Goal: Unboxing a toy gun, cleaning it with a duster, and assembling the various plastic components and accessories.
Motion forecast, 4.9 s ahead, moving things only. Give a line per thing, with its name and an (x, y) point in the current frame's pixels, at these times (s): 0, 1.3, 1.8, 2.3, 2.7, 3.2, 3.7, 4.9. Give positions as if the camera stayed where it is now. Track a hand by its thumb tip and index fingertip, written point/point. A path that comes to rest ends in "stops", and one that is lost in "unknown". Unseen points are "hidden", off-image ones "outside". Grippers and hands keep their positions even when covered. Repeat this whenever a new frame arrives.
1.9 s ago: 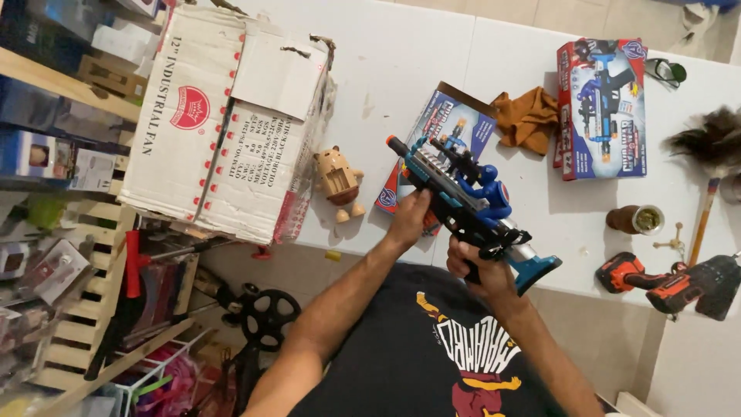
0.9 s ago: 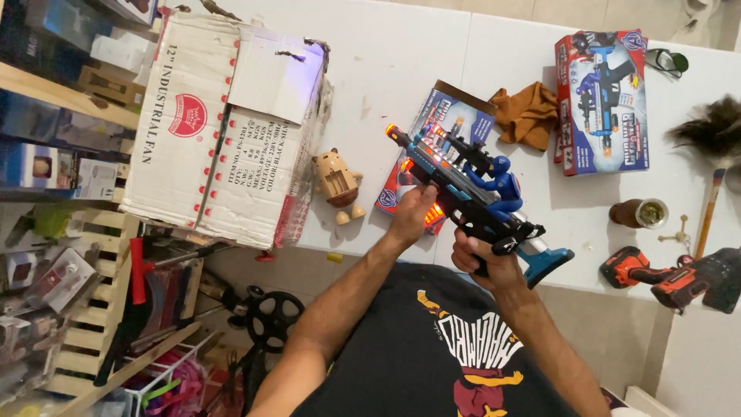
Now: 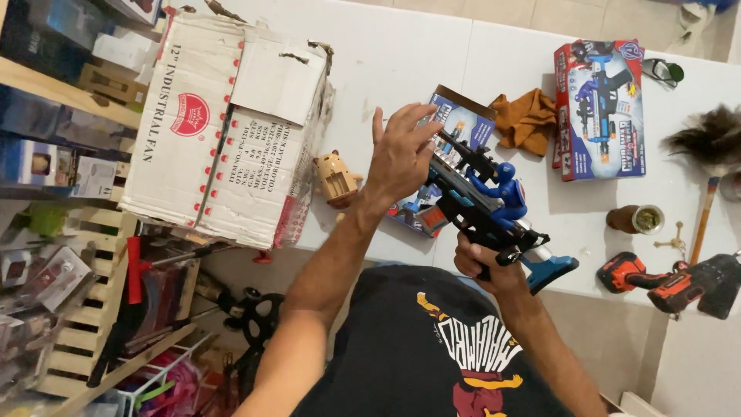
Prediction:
black and blue toy gun with action figure: (477, 206) (477, 210) (475, 209) (478, 200) (485, 198) (490, 200) (490, 200) (498, 211)
left hand: (432, 141)/(444, 128) (493, 201)/(487, 185) (492, 209)/(483, 197) (432, 179)/(423, 170) (419, 187)/(412, 184) (465, 229)/(455, 196) (466, 232)/(456, 198) (399, 138)/(404, 126)
right hand: (471, 249)/(462, 224) (468, 247)/(459, 228) (464, 248)/(457, 232) (478, 249)/(470, 224) (485, 250)/(476, 222) (493, 257)/(480, 232) (497, 261)/(483, 231) (503, 267)/(499, 277)

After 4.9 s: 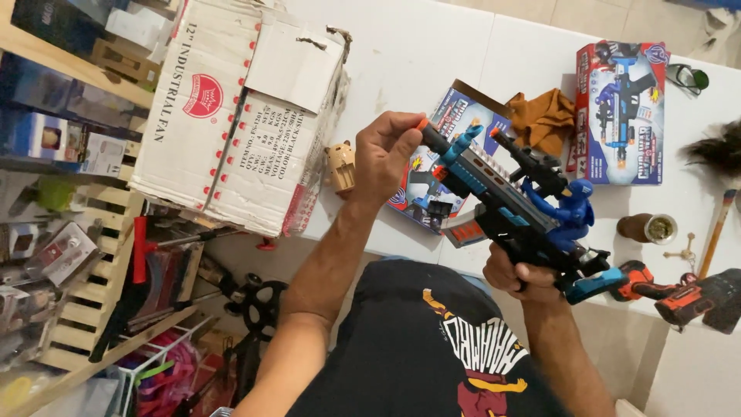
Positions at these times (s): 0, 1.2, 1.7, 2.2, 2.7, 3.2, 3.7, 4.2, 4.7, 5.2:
black and blue toy gun with action figure: (516, 210) (522, 206) (526, 209) (528, 208) (533, 208) (537, 214) (542, 213) (542, 208) (495, 200) (417, 166)
left hand: (419, 130)/(425, 117) (430, 143)/(431, 115) (431, 144)/(435, 114) (427, 141)/(433, 118) (434, 148)/(440, 126) (426, 139)/(429, 116) (431, 147)/(435, 119) (465, 190)/(473, 173) (485, 218)/(483, 176) (423, 212)/(449, 204)
right hand: (516, 266)/(511, 277) (535, 265)/(510, 235) (539, 274)/(513, 238) (541, 268)/(516, 233) (545, 270)/(519, 236) (551, 275)/(522, 238) (558, 277)/(531, 241) (541, 266)/(527, 236) (464, 241)/(475, 232) (530, 196)/(546, 170)

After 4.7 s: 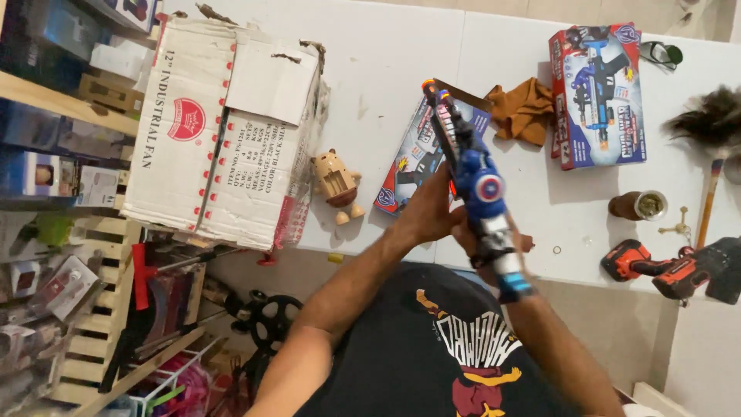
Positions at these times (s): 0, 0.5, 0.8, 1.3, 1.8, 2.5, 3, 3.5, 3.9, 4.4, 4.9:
black and blue toy gun with action figure: (477, 191) (398, 166) (419, 175) (436, 196) (426, 180) (433, 187) (440, 185) (437, 177) (431, 186) (445, 186) (447, 180)
left hand: (469, 210)/(463, 170) (408, 211)/(433, 200) (424, 227)/(444, 185) (391, 219)/(413, 220) (392, 211)/(404, 218) (400, 215)/(408, 225) (408, 214)/(431, 211) (397, 208)/(421, 204) (394, 216)/(419, 209) (410, 215)/(432, 211) (417, 212)/(437, 208)
right hand: (451, 235)/(461, 225) (509, 184)/(524, 158) (509, 181)/(510, 166) (518, 200)/(527, 184) (526, 202)/(540, 170) (563, 162)/(558, 157) (565, 161)/(564, 157) (552, 171)/(560, 160) (550, 169)/(555, 163) (555, 178)/(570, 170) (553, 177)/(581, 153)

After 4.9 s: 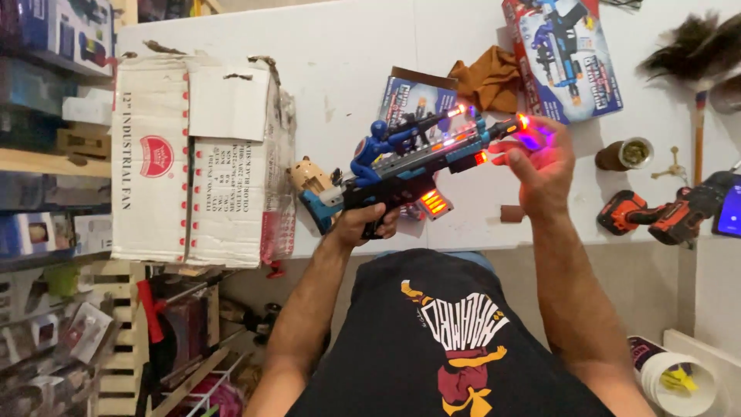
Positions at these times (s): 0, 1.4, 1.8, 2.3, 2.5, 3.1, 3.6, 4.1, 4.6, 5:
black and blue toy gun with action figure: (405, 171) (400, 166) (400, 168) (411, 191) (411, 187) (423, 188) (405, 186) (409, 184) stops
left hand: (383, 208)/(404, 200) (377, 198)/(382, 213) (377, 200)/(383, 216) (393, 222)/(394, 230) (392, 222)/(392, 229) (404, 220)/(404, 233) (377, 217)/(394, 218) (385, 216)/(394, 224) (379, 212)/(398, 218) (378, 208)/(394, 220)
right hand: (506, 151)/(531, 121) (499, 192)/(504, 183) (496, 191)/(500, 185) (467, 134)/(464, 135) (472, 136)/(467, 133) (490, 142)/(487, 134) (515, 157)/(519, 138) (523, 150)/(525, 135) (529, 144)/(532, 129) (528, 140)/(532, 129)

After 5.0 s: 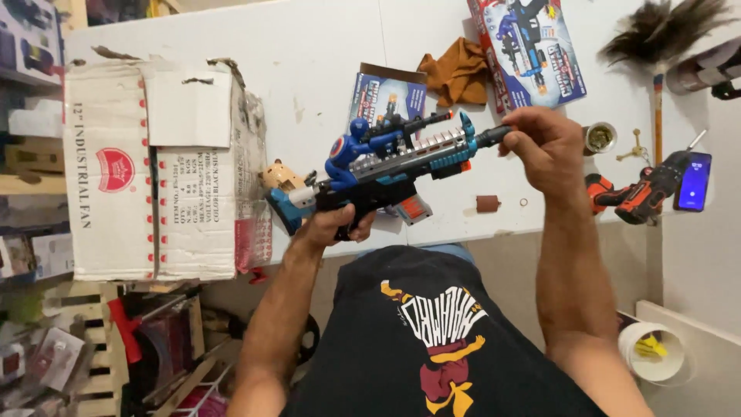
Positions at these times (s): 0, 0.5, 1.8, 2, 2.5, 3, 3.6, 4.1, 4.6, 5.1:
black and blue toy gun with action figure: (383, 174) (386, 168) (407, 172) (410, 168) (415, 165) (429, 175) (431, 190) (428, 190) (378, 165) (379, 167)
left hand: (354, 205)/(371, 216) (355, 196)/(368, 210) (376, 204)/(390, 215) (383, 200)/(399, 210) (390, 196)/(403, 214) (402, 214)/(395, 239) (398, 239)/(390, 246) (397, 238)/(420, 204) (369, 201)/(374, 224) (375, 199)/(382, 218)
right hand: (501, 130)/(504, 119) (498, 132)/(501, 118) (536, 112)/(513, 128) (539, 101)/(518, 119) (551, 99)/(526, 115) (576, 119)/(540, 115) (606, 149)/(555, 133) (606, 152)/(558, 135) (466, 222)/(453, 225) (484, 213)/(472, 214)

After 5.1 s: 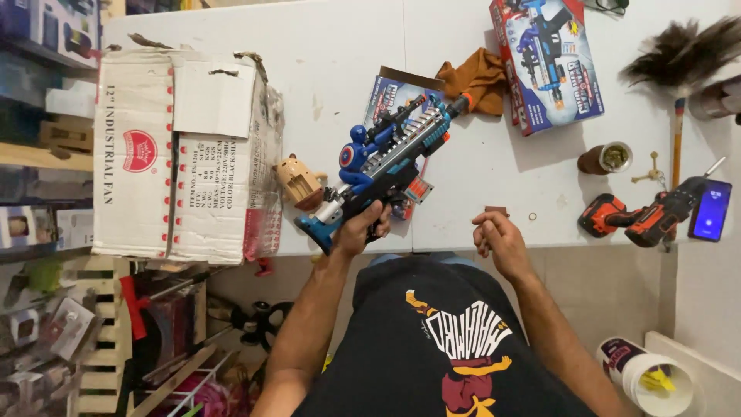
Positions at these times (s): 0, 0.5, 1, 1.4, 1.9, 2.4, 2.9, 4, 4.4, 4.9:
black and blue toy gun with action figure: (384, 169) (415, 192) (435, 194) (454, 194) (482, 195) (485, 209) stops
left hand: (378, 200)/(385, 218) (415, 228)/(423, 247) (427, 238)/(445, 227) (464, 262)/(464, 249) (413, 206)/(416, 197) (445, 208)/(448, 198) (444, 208)/(448, 203) (444, 207)/(450, 200) (443, 211)/(451, 200) (434, 207)/(440, 198)
right hand: (487, 220)/(475, 221) (510, 224)/(496, 225) (524, 220)/(508, 222) (476, 286)/(477, 217) (502, 229)/(495, 244) (518, 250)/(489, 238) (522, 246)/(513, 257) (516, 249)/(489, 242) (523, 249)/(498, 249) (526, 248)/(518, 257)

